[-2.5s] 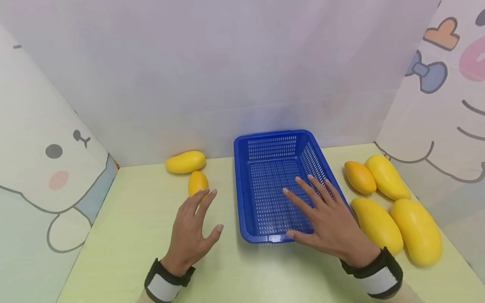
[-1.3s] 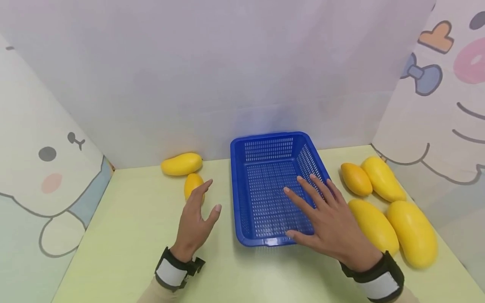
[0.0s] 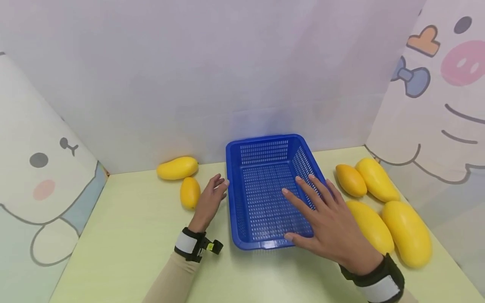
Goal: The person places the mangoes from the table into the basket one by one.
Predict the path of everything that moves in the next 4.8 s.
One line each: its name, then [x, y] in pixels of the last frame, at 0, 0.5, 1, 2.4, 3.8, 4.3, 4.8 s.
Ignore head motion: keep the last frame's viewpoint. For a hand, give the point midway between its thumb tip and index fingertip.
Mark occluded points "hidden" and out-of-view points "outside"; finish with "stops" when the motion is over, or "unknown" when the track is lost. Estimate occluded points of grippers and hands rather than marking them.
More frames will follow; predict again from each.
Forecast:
left hand: [228, 177] [238, 180] [240, 185] stops

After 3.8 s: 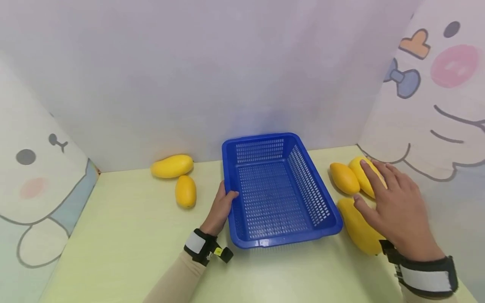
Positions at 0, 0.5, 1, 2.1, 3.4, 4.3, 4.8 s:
long yellow mango: [361, 227] [361, 227] [361, 227] [359, 224] [355, 222] [360, 214] [363, 208]
right hand: [359, 181] [352, 194] [345, 204] [344, 214] [342, 214] [347, 206] [351, 198]

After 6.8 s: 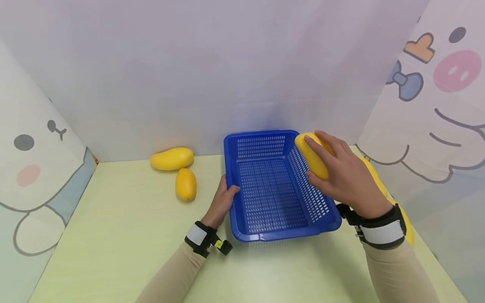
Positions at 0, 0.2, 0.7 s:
long yellow mango: [316, 157] [310, 152] [283, 146]
right hand: [310, 157] [305, 153] [279, 149]

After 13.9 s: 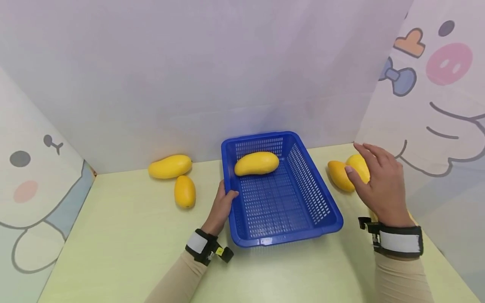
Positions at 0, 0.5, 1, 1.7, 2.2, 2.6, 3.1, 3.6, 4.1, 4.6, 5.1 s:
large plump yellow mango: [395, 224] [395, 224] [395, 224] [395, 224] [395, 224] [395, 222] [394, 220] [395, 221] [395, 220] [394, 219] [395, 209]
right hand: [353, 158] [366, 166] [371, 174] [374, 190] [375, 195] [377, 198] [378, 200] [380, 202] [379, 201] [379, 199] [380, 189]

